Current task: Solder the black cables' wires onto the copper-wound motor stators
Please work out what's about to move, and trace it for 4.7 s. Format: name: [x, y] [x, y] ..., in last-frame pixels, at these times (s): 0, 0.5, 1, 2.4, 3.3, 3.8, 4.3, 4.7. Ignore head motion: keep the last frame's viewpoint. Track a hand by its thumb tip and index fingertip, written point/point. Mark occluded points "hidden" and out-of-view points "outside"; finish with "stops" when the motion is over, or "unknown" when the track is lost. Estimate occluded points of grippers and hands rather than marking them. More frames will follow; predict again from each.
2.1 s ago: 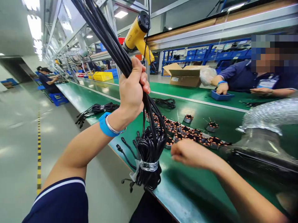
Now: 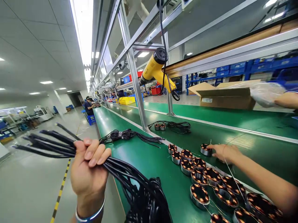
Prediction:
bundle of black cables: [140, 189] [140, 219] hidden hidden hidden hidden outside outside
copper-wound motor stator: [270, 171] [264, 162] outside hidden hidden hidden hidden hidden
left hand: [81, 139]/[88, 145] [46, 150]/[58, 160] unknown

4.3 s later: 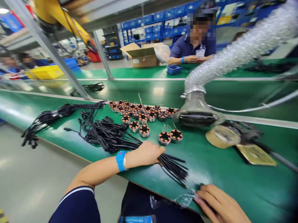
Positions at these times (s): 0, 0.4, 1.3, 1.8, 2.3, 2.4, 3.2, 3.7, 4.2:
bundle of black cables: [114, 138] [114, 135] [105, 135] [107, 136] [100, 134] [98, 133] [98, 129] stops
clear plastic wrap: [183, 200] [211, 198] [179, 165] hidden hidden hidden hidden hidden hidden
grey and black soldering iron: [277, 156] [277, 156] [277, 156] [277, 156] [277, 156] [277, 156] [277, 156] [277, 156] outside
left hand: [162, 161]/[160, 153] [169, 168]/[167, 150] [143, 141]/[145, 142] [92, 121]/[95, 125] [81, 120]/[79, 123] [77, 116]/[79, 119] [139, 120]/[142, 121] [135, 107]/[139, 110] [136, 107]/[135, 109]
right hand: [201, 201]/[197, 197] [215, 193]/[225, 206] [180, 155]/[174, 160] [170, 153]/[172, 157] [154, 152]/[156, 153] [151, 149]/[155, 149] [162, 117]/[159, 112] [261, 146]/[264, 144] [289, 142]/[280, 142]

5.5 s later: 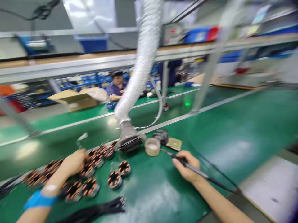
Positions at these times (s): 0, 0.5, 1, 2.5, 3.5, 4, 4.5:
copper-wound motor stator: [124, 168] [124, 168] [124, 168] [142, 187] [145, 187] [137, 191] [136, 195]
grey and black soldering iron: [189, 165] [186, 161] [144, 182] [157, 187] [158, 188] [154, 192] [152, 188]
right hand: [175, 160]/[177, 160] [178, 156]/[179, 152] [136, 189]/[133, 186] [147, 196]/[143, 179] [148, 195]/[144, 180] [143, 202]/[138, 202] [139, 194]/[137, 190]

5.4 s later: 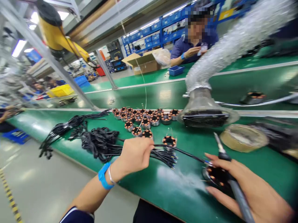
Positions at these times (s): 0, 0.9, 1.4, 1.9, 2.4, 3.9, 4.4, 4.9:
grey and black soldering iron: [233, 183] [222, 175] [237, 177] [229, 175] [219, 174] outside outside [282, 198]
single black cable: [156, 146] [171, 157] [183, 157] [178, 156] [178, 160] [176, 154] stops
left hand: [147, 145]/[150, 145] [180, 151]/[189, 145] [199, 161]/[200, 170] [193, 154]/[193, 162] [199, 161]/[198, 170] [197, 149]/[192, 157] stops
right hand: [205, 179]/[206, 162] [205, 166]/[200, 164] [209, 166]/[215, 161] [202, 164]/[209, 160] [208, 166]/[199, 159] [264, 173]/[254, 166] [251, 171]/[246, 164] [246, 180]/[236, 166]

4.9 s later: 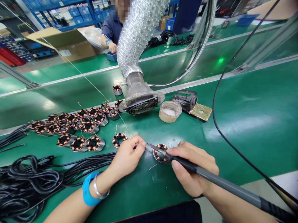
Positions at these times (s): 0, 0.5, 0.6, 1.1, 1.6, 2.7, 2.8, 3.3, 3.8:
grey and black soldering iron: [196, 168] [198, 171] [198, 171] [214, 183] [169, 192] [188, 216] [196, 216] [166, 159] [176, 163]
left hand: [145, 142]/[142, 151] [145, 142]/[142, 151] [145, 142]/[142, 150] [145, 142]/[143, 150] [145, 143]/[143, 150] [145, 142]/[142, 151] [146, 143]/[142, 152] [149, 153]/[147, 157] [145, 151]/[142, 156]
right hand: [176, 160]/[168, 153] [177, 163]/[170, 156] [178, 163]/[170, 156] [193, 177]/[184, 167] [159, 175]/[152, 166] [183, 208]/[173, 202] [196, 212]/[186, 206] [152, 150]/[146, 149] [164, 156]/[156, 146]

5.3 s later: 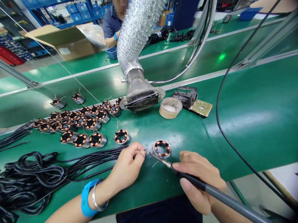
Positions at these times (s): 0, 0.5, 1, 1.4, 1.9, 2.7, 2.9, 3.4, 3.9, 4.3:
copper-wound motor stator: [162, 149] [162, 149] [162, 149] [162, 149] [158, 142] hidden hidden hidden hidden [162, 141]
grey and black soldering iron: [200, 184] [202, 186] [203, 185] [198, 164] [167, 148] [166, 154] [166, 154] [166, 152] [170, 147] [208, 158]
single black cable: [128, 161] [128, 161] [128, 161] [127, 161] [129, 158] [129, 156] [129, 157] [129, 157] [130, 156] [131, 156]
left hand: [143, 150]/[142, 158] [143, 150]/[142, 158] [144, 150]/[142, 158] [144, 149]/[142, 156] [150, 145]/[143, 153] [148, 143]/[144, 151] [151, 144]/[145, 153] [147, 143]/[141, 152] [146, 142]/[144, 152] [147, 143]/[145, 153]
right hand: [184, 179]/[174, 168] [187, 179]/[177, 170] [187, 179]/[177, 170] [181, 155]/[181, 143] [156, 149]/[155, 141] [156, 148]/[148, 149] [155, 147]/[147, 147] [156, 149]/[152, 148] [158, 144]/[154, 139] [188, 153]/[182, 141]

